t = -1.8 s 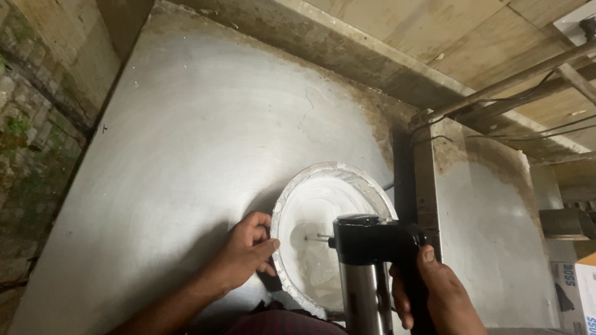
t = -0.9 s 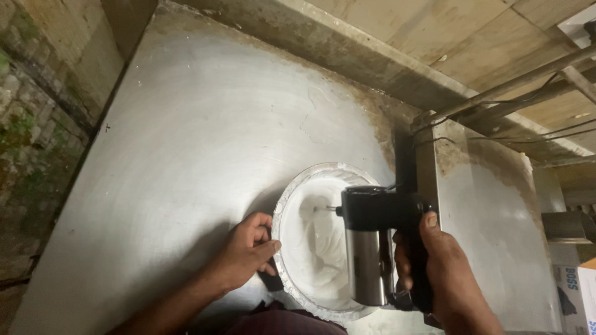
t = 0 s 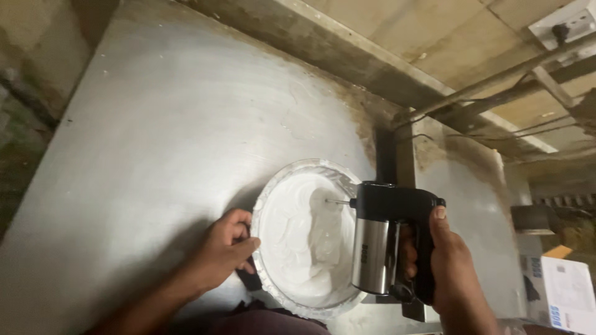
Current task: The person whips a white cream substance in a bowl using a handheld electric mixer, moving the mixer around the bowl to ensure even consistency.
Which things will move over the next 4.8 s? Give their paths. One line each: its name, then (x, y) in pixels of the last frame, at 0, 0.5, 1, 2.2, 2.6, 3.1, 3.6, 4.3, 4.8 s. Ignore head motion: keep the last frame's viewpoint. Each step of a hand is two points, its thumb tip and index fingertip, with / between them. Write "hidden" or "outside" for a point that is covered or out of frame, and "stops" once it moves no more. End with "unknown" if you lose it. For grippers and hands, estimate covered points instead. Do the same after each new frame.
black and steel electric hand mixer: (388, 233) (398, 251) (398, 271) (362, 284) (353, 263) (351, 243) (367, 236) (355, 233) (354, 244)
right hand: (440, 207)/(404, 233) (446, 228)/(414, 253) (442, 241)/(411, 274) (405, 258)/(381, 301) (399, 238)/(368, 273) (403, 217)/(368, 252) (415, 211)/(381, 241) (407, 204)/(373, 238) (405, 210)/(371, 246)

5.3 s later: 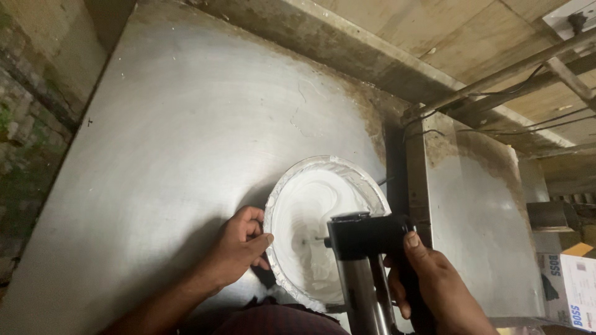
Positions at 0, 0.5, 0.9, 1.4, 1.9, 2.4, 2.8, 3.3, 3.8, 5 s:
black and steel electric hand mixer: (367, 262) (373, 271) (385, 250) (389, 231) (386, 228) (379, 231) (379, 255) (377, 272) (371, 278) (347, 258)
left hand: (272, 235)/(269, 220) (267, 227)/(265, 215) (265, 221)/(263, 205) (269, 212)/(263, 200) (270, 264)/(245, 230) (256, 262)/(232, 237) (255, 258)/(239, 237) (250, 259)/(239, 237) (252, 261)/(238, 241) (255, 256)/(245, 233)
right hand: (410, 225)/(389, 269) (404, 243)/(386, 276) (409, 223)/(400, 261) (417, 200)/(401, 231) (406, 196)/(395, 226) (394, 205)/(393, 231) (396, 226)/(391, 259) (396, 247)/(393, 275) (396, 251)/(390, 284) (378, 236)/(367, 264)

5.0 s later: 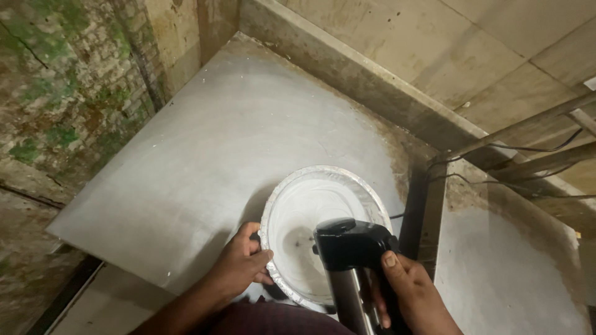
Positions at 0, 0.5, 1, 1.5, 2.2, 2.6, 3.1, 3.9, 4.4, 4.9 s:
black and steel electric hand mixer: (355, 269) (353, 238) (365, 223) (377, 235) (372, 221) (364, 221) (358, 242) (388, 260) (382, 239) (366, 237)
right hand: (388, 251)/(375, 282) (379, 213)/(368, 244) (390, 191)/(384, 226) (395, 202)/(390, 238) (399, 187)/(390, 226) (391, 185)/(379, 221) (386, 206)/(375, 243) (403, 232)/(400, 264) (409, 207)/(395, 241) (401, 203)/(384, 239)

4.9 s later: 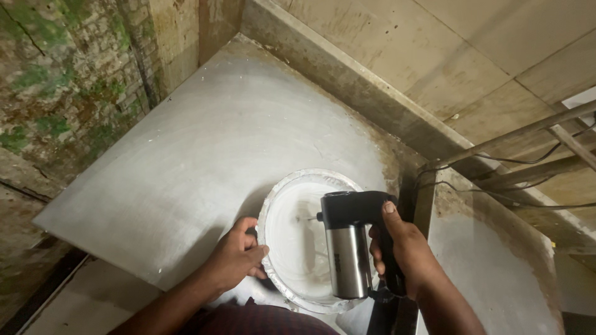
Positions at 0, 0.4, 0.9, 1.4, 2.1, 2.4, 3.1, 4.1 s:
black and steel electric hand mixer: (356, 235) (355, 244) (358, 260) (346, 263) (366, 227) (389, 234) (385, 279) (357, 263)
right hand: (389, 203)/(372, 238) (385, 211)/(369, 249) (383, 223)/(375, 264) (370, 244)/(357, 271) (395, 204)/(382, 235) (424, 211)/(408, 241) (414, 250)/(402, 287) (380, 227)/(372, 266)

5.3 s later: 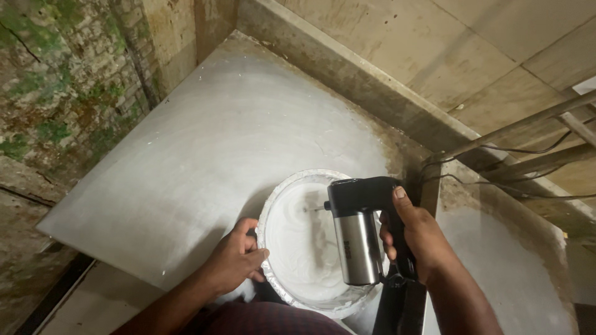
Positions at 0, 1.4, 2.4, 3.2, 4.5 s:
black and steel electric hand mixer: (363, 222) (381, 290) (359, 268) (350, 245) (384, 285)
right hand: (400, 188)/(385, 225) (403, 266)/(398, 292) (386, 238)/(374, 274) (379, 224)/(366, 256) (414, 253)/(405, 294)

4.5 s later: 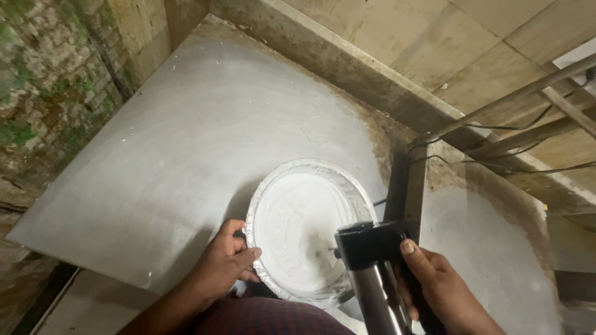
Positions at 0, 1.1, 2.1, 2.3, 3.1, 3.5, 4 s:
black and steel electric hand mixer: (377, 271) (352, 228) (371, 266) (374, 257) (359, 237) (346, 241) (341, 242)
right hand: (405, 238)/(397, 278) (399, 201)/(374, 233) (382, 239)/(384, 267) (385, 231)/(390, 261) (385, 210)/(367, 238) (356, 235)/(356, 249) (361, 232)/(351, 249)

